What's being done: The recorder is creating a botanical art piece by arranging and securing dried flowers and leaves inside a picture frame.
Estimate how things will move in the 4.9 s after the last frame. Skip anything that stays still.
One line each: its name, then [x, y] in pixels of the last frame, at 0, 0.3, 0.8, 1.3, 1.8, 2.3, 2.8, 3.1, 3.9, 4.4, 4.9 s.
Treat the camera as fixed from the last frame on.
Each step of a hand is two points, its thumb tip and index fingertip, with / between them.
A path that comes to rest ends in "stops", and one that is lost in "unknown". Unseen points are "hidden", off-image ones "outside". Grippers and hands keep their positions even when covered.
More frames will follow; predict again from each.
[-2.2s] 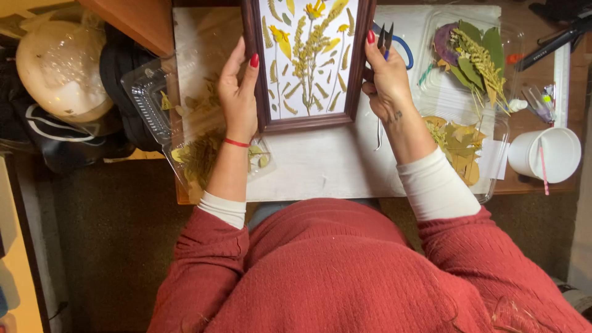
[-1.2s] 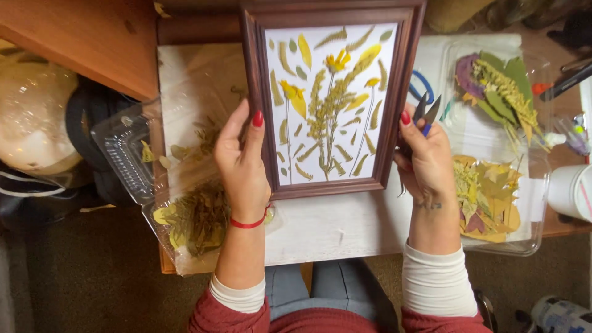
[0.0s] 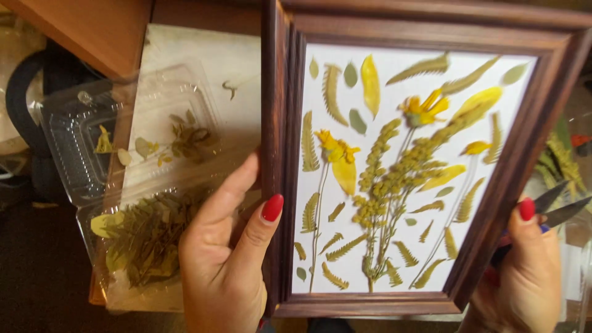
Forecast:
wooden picture frame with pressed flowers: [400, 171] [383, 177] [373, 157] [373, 137] [377, 138] [360, 154] [378, 157] [381, 154] [370, 179] [366, 208] [382, 202]
small thread snips: [541, 217] [512, 231] [511, 249] [519, 235] [504, 233] [483, 232] [470, 233] [462, 229] [488, 255] [474, 265] [496, 262]
left hand: [276, 206]/[261, 158] [270, 198]/[265, 156] [266, 166]/[259, 124] [267, 153]/[260, 110] [278, 157]/[259, 117] [276, 174]/[257, 140] [311, 150]/[274, 100] [297, 135]/[275, 103] [303, 154]/[285, 124] [320, 197]/[289, 170] [354, 244]/[310, 199]
right hand: [528, 195]/[497, 175] [496, 205]/[464, 192] [479, 217]/[450, 194] [483, 217]/[454, 190] [473, 209]/[454, 186] [439, 211]/[440, 195] [445, 216]/[440, 201] [443, 214]/[440, 204] [439, 228]/[436, 217] [428, 253]/[426, 238] [443, 249]/[442, 232]

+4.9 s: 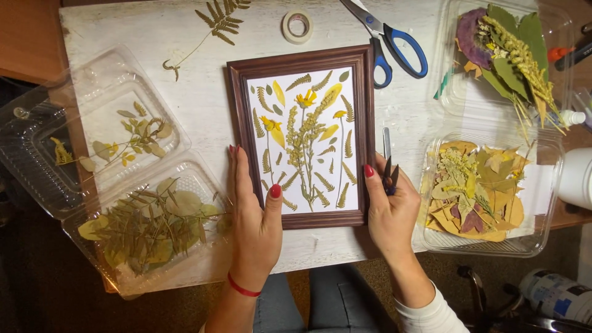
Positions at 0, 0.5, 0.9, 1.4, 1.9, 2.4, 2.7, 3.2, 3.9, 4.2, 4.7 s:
wooden picture frame with pressed flowers: [303, 141] [299, 139] [299, 146] [322, 178] stops
small thread snips: [389, 179] [377, 174] [372, 182] [425, 178] [425, 0] [414, 5] [434, 18] [484, 48] stops
roll of white tape: [297, 27] [297, 27] [297, 27] [297, 27] [297, 27] [297, 27] [305, 36] [293, 42] [249, 196] [269, 190] [287, 194]
left hand: [276, 185]/[238, 150] [281, 185]/[239, 151] [287, 189]/[241, 154] [313, 235]/[256, 179] [362, 260]/[316, 222] [279, 92]/[286, 72] [315, 74]/[317, 48] [294, 63]/[288, 60] [242, 253]/[252, 206] [271, 244]/[282, 199] [301, 247]/[301, 209]
right hand: [371, 170]/[372, 154] [362, 168]/[366, 154] [365, 174]/[368, 155] [422, 186]/[425, 161] [423, 5]/outside [407, 15]/outside [408, 37]/[420, 25] [374, 168]/[372, 164] [354, 274]/[335, 266] [360, 287]/[355, 283] [454, 145]/[450, 137]

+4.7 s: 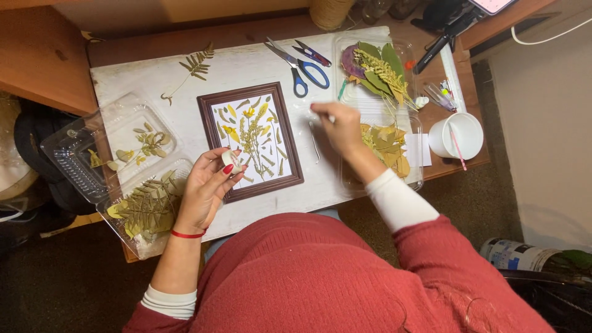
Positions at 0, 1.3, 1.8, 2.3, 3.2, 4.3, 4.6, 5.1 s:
roll of white tape: [231, 162] [257, 161] [259, 145] [258, 180] [265, 202] stops
left hand: [227, 168]/[228, 151] [262, 171]/[253, 148] [261, 157]/[250, 133] [265, 188]/[255, 165] [269, 212]/[258, 188] [272, 212]/[263, 187] stops
right hand: [318, 111]/[312, 105] [313, 80]/[307, 69] [267, 148]/[261, 140] [266, 181]/[264, 175] [274, 208]/[272, 201] [274, 205]/[274, 199] stops

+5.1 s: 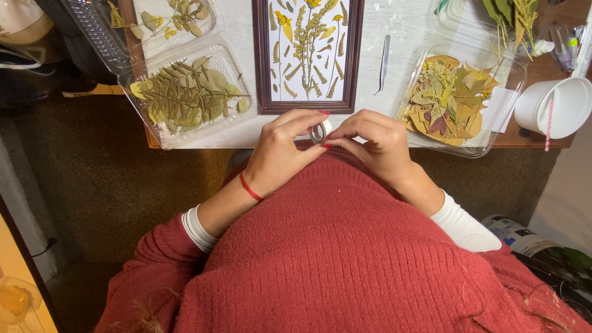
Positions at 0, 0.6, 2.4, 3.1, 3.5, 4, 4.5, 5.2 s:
roll of white tape: [321, 130] [318, 131] [309, 122] [315, 114] [316, 115] [320, 119] stops
blue-handled scissors: hidden hidden outside [401, 124] [384, 123] [375, 127] stops
left hand: [324, 144]/[324, 114] [324, 145]/[325, 118] [314, 127]/[314, 110] [318, 124]/[319, 104] [319, 126]/[321, 106] [319, 131]/[325, 111] stops
right hand: [331, 140]/[336, 133] [331, 136]/[334, 128] outside [409, 146]/[401, 105] [405, 146]/[396, 107] [398, 146]/[388, 107] stops

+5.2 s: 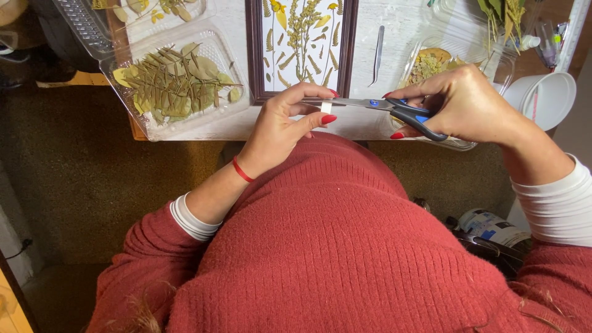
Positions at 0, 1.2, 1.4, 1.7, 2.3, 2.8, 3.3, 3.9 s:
roll of white tape: [326, 108] outside outside outside outside stops
blue-handled scissors: [387, 108] outside outside outside outside stops
left hand: [329, 118]/[334, 98] outside outside outside outside outside outside outside
right hand: [402, 133]/[393, 96] [430, 15]/outside outside outside outside outside outside outside/[459, 7]

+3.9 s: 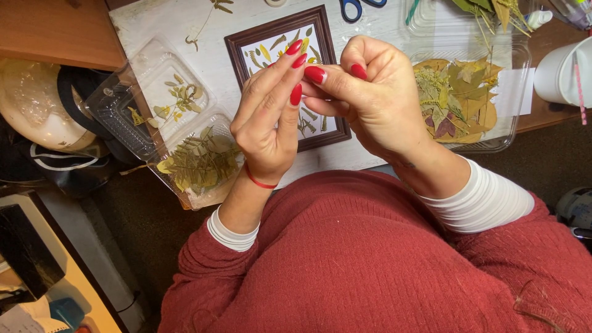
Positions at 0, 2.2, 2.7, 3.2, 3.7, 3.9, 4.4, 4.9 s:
metal tweezers: [362, 87] [362, 87] [368, 97] [366, 66] [350, 67] [343, 69] stops
small piece of tape: [304, 68] [266, 62] [267, 63] [266, 65] [296, 66] [295, 67] [291, 74] [297, 81]
left hand: [296, 91]/[298, 65] [218, 104]/[260, 77] [228, 103]/[265, 82] [219, 106]/[260, 84] [230, 104]/[282, 84] [228, 105]/[280, 84] [227, 107]/[279, 86] [232, 110]/[281, 91]

